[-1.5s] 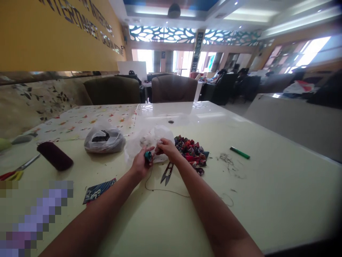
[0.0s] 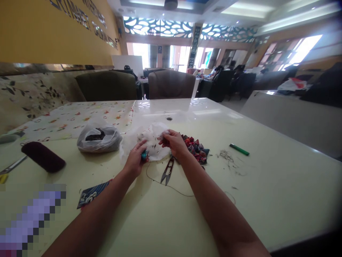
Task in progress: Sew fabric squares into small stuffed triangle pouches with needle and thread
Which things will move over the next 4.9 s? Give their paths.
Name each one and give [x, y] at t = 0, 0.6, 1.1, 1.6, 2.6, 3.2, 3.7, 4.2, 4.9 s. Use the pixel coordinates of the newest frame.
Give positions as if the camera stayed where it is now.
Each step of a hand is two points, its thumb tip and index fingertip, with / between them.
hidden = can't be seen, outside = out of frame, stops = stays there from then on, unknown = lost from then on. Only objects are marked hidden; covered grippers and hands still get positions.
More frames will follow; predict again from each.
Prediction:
small teal patterned fabric pouch: [144, 155] [148, 159] [147, 161] [142, 159] [138, 179] [136, 178] [137, 178] [136, 178] [140, 180]
tuft of white cotton stuffing: [162, 138] [156, 146] [159, 146] [150, 143] [146, 173] [136, 181] [136, 181] [135, 182] [145, 179]
left hand: [146, 146]/[145, 139] [151, 153]/[153, 148] [151, 153]/[152, 149] [138, 150]/[140, 154] [132, 164]/[138, 173] [130, 164]/[136, 172] [133, 165]/[137, 175] [131, 164]/[137, 174] [135, 164]/[142, 176]
right hand: [162, 134]/[163, 136] [157, 146]/[156, 145] [159, 147]/[161, 148] [147, 145]/[150, 145] [146, 173]/[143, 171] [140, 178]/[133, 181] [141, 176]/[135, 180] [140, 177]/[134, 179] [143, 178]/[140, 168]

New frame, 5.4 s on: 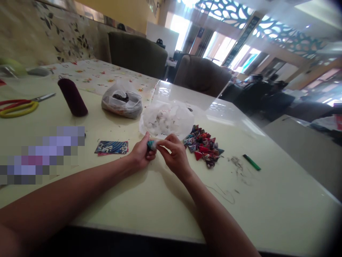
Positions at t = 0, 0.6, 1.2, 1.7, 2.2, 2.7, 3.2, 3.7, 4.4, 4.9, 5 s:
small teal patterned fabric pouch: [151, 146] [151, 145] [150, 145] [149, 145] [154, 146] [160, 147] [152, 141] [153, 143] [161, 138] [165, 144] [165, 145]
left hand: [149, 133]/[153, 142] [149, 132]/[151, 143] [149, 132]/[153, 142] [146, 132]/[152, 140] [152, 131]/[159, 144] [159, 134]/[164, 145] [150, 132]/[153, 142] [151, 131]/[155, 144] [167, 138]/[164, 142] [169, 143]/[166, 148] [170, 144]/[166, 151]
right hand: [159, 146]/[155, 145] [157, 148]/[155, 142] [158, 149]/[152, 148] [156, 150]/[150, 145] [159, 148]/[158, 145] [165, 148]/[163, 145] [159, 147]/[154, 145] [158, 149]/[154, 143] [163, 143]/[164, 145] [163, 146]/[162, 137] [164, 146]/[161, 138]

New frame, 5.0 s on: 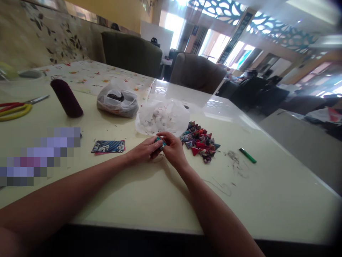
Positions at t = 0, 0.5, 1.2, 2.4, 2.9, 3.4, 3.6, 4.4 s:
small teal patterned fabric pouch: [160, 142] [156, 141] [146, 133] [156, 129] [152, 137] stops
tuft of white cotton stuffing: hidden hidden [166, 127] [177, 121] [161, 135] [155, 137] hidden hidden
left hand: [165, 140]/[162, 148] [154, 132]/[156, 141] [145, 127]/[144, 134] [155, 122]/[157, 126] [151, 132]/[151, 135] [153, 133]/[152, 137] [153, 133]/[153, 137] [151, 129]/[153, 135]
right hand: [160, 143]/[157, 136] [160, 140]/[159, 136] [164, 130]/[166, 124] [178, 120]/[177, 122] [163, 135]/[165, 135] [158, 138]/[156, 141] [157, 139]/[153, 142] [158, 147]/[149, 143]

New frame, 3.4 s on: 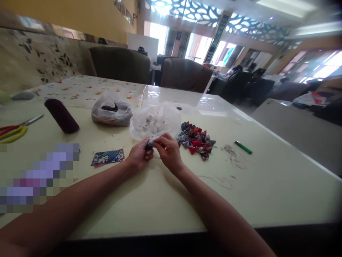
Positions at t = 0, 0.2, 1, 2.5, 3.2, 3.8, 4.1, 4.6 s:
small teal patterned fabric pouch: [149, 145] [150, 145] [149, 143] [148, 140] [142, 156] stops
left hand: [149, 138]/[148, 142] [149, 138]/[150, 142] [147, 135]/[149, 140] [147, 133]/[150, 138] [143, 145]/[141, 154] stops
right hand: [155, 142]/[153, 146] [154, 144]/[151, 147] [155, 151]/[147, 149] [158, 142]/[152, 137] [127, 113]/[124, 115] [120, 109]/[118, 109] stops

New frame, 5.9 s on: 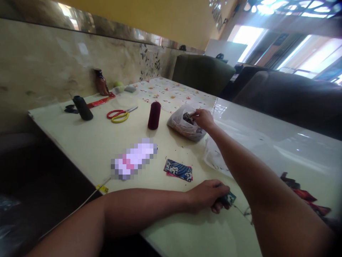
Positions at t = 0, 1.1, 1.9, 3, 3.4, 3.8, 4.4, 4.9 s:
small teal patterned fabric pouch: [228, 198] [220, 187] [225, 196] [217, 189] [219, 190] [225, 195] stops
pinch of dark dried herbs: [191, 116] [228, 148] [241, 202] hidden hidden hidden hidden hidden
left hand: [229, 189]/[226, 196] [222, 176]/[220, 185] [226, 185]/[228, 196] [218, 177]/[225, 188] [218, 177]/[224, 188] [230, 182]/[229, 192] [232, 184]/[229, 193] [232, 183]/[231, 196]
right hand: [194, 117]/[191, 116] [230, 142]/[230, 144] [246, 203]/[239, 204] [233, 205]/[224, 194] [223, 204]/[213, 195] [234, 203]/[229, 196] [228, 204]/[219, 197] [220, 204]/[215, 195]

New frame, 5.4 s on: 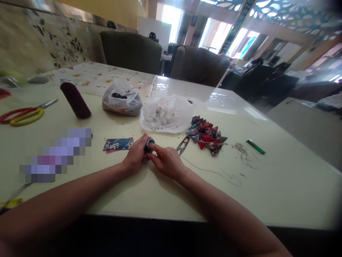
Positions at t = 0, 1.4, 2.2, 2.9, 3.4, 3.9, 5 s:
small teal patterned fabric pouch: [150, 145] [144, 136] [144, 135] [147, 135] [148, 138] [147, 138] [145, 138]
tuft of white cotton stuffing: hidden [164, 125] [162, 122] [159, 122] [153, 131] [149, 134] hidden
left hand: [148, 132]/[152, 142] [143, 127]/[143, 138] [143, 125]/[143, 136] [147, 125]/[154, 128] [147, 126]/[149, 135] [147, 126]/[151, 134] [144, 125]/[148, 134]
right hand: [149, 155]/[147, 149] [164, 128]/[162, 130] [163, 120]/[165, 122] [163, 117]/[168, 120] [154, 130]/[157, 131] [151, 137]/[152, 140] [149, 137]/[149, 139]

